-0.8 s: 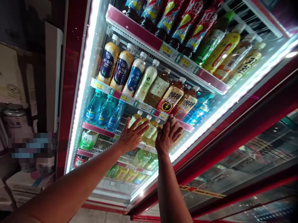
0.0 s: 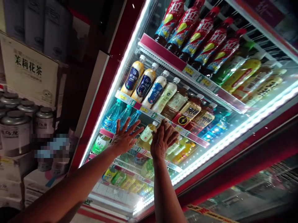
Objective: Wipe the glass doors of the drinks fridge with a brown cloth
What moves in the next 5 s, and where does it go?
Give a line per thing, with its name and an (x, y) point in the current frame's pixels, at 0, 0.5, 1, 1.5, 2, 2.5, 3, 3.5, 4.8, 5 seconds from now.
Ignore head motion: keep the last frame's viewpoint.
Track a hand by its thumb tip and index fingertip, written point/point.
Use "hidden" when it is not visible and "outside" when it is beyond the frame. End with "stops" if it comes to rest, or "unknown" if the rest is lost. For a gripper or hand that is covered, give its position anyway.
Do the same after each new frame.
brown cloth: (167, 133) (160, 124) (158, 115) (147, 111) (129, 106) (119, 103) (115, 102) (115, 103) (127, 123) (123, 128)
left hand: (136, 139)/(144, 128) (130, 132)/(133, 118) (122, 126)/(125, 113) (116, 125)/(118, 111) (109, 127)/(106, 106) (102, 128)/(98, 104) (98, 126)/(97, 103) (99, 132)/(95, 108) (106, 143)/(104, 121) (110, 145)/(106, 124)
right hand: (155, 133)/(161, 124) (147, 127)/(153, 118) (143, 119)/(149, 110) (134, 115)/(140, 107) (120, 112)/(123, 102) (108, 108)/(109, 97) (104, 107)/(105, 97) (102, 111)/(101, 99) (112, 130)/(115, 120) (113, 133)/(115, 124)

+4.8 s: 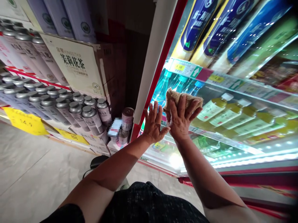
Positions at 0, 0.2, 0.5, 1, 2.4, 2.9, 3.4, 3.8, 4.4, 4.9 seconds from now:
brown cloth: (184, 104) (179, 110) (190, 110) (194, 116) (274, 109) (278, 116) (283, 121) outside outside outside
left hand: (170, 131)/(160, 107) (173, 132)/(164, 109) (177, 130)/(169, 108) (183, 129)/(177, 109) (187, 122)/(186, 107) (195, 123)/(190, 106) (216, 123)/(218, 104) (216, 125)/(222, 104) (219, 129)/(214, 102) (239, 132)/(240, 110)
right hand: (165, 114)/(167, 102) (166, 116)/(167, 106) (175, 116)/(176, 106) (180, 120)/(182, 110) (228, 115)/(253, 101) (239, 119)/(262, 105) (249, 123)/(273, 110) (263, 125)/(292, 113) (285, 130)/outside outside

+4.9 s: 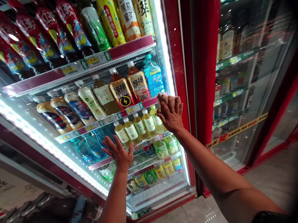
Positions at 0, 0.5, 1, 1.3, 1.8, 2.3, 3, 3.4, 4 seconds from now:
brown cloth: (170, 103) (179, 101) (178, 111) (180, 116) (180, 121) (167, 134) (165, 124) (158, 127) (147, 130)
left hand: (130, 142)/(113, 135) (135, 142)/(115, 135) (137, 142)/(115, 135) (137, 142)/(115, 135) (137, 143)/(115, 134) (137, 144)/(116, 135) (134, 148)/(123, 137) (132, 154)/(125, 142) (128, 161)/(125, 150)
right hand: (157, 115)/(158, 103) (166, 112)/(170, 99) (167, 121)/(170, 110) (168, 125)/(171, 115) (168, 129)/(170, 119) (162, 140)/(161, 132) (156, 135)/(156, 125) (150, 138)/(148, 128) (140, 141)/(137, 132)

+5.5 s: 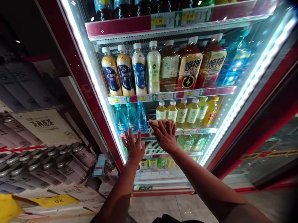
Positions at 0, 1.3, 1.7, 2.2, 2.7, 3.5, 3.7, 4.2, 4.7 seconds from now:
brown cloth: (162, 126) (137, 126) (131, 124) (126, 127) (120, 126) (121, 134) (121, 130) (123, 135) (128, 140)
left hand: (142, 141)/(139, 130) (130, 143)/(120, 131) (125, 143)/(115, 131) (123, 142)/(115, 131) (127, 145)/(114, 134) (127, 153)/(115, 142) (125, 153)/(114, 142) (126, 156)/(116, 144) (128, 155)/(121, 142)
right hand: (155, 132)/(153, 123) (132, 133)/(126, 124) (128, 132)/(121, 123) (123, 135)/(115, 127) (116, 136)/(109, 127) (116, 143)/(108, 137) (117, 141)/(110, 133) (119, 146)/(112, 139) (127, 147)/(120, 141)

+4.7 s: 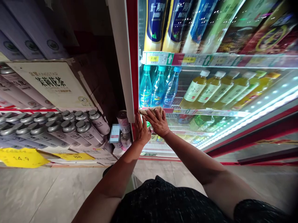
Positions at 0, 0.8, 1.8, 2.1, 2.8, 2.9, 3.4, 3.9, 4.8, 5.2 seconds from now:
brown cloth: (152, 113) (173, 107) (192, 110) (203, 104) (212, 109) (219, 103) (229, 105) (243, 107) (271, 107) (282, 108)
left hand: (149, 128)/(143, 115) (161, 124)/(160, 110) (176, 123)/(178, 108) (180, 123)/(185, 107) (191, 122)/(195, 107) (193, 121)/(197, 107) (202, 121)/(209, 107) (198, 123)/(198, 108) (203, 123)/(197, 108) (203, 123)/(196, 108)
right hand: (149, 120)/(143, 113) (166, 116)/(162, 108) (184, 117)/(181, 109) (192, 113)/(190, 105) (202, 117)/(200, 109) (205, 114)/(204, 106) (215, 115)/(215, 106) (225, 115)/(227, 106) (248, 114)/(261, 104) (259, 113)/(281, 103)

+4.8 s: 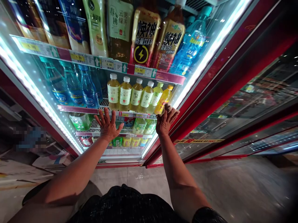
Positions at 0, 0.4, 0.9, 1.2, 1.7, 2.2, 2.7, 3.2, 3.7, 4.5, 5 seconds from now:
brown cloth: (169, 112) (175, 113) (171, 116) (168, 121) (158, 116) (146, 114) (134, 112) (122, 112) (109, 112) (84, 109) (70, 104)
left hand: (123, 124)/(114, 109) (123, 125)/(114, 110) (123, 126)/(115, 110) (123, 125)/(115, 111) (120, 126)/(117, 114) (112, 130)/(116, 119) (98, 130)/(98, 118) (85, 129)/(85, 116) (78, 129)/(77, 116) (63, 130)/(66, 117) (54, 130)/(49, 116)
right hand: (158, 118)/(164, 109) (165, 117)/(174, 109) (161, 120)/(170, 113) (158, 123)/(166, 116) (148, 121)/(151, 113) (138, 121)/(137, 115) (126, 120)/(124, 114) (114, 121)/(110, 114) (103, 121)/(97, 114) (81, 120)/(69, 112) (66, 117)/(54, 108)

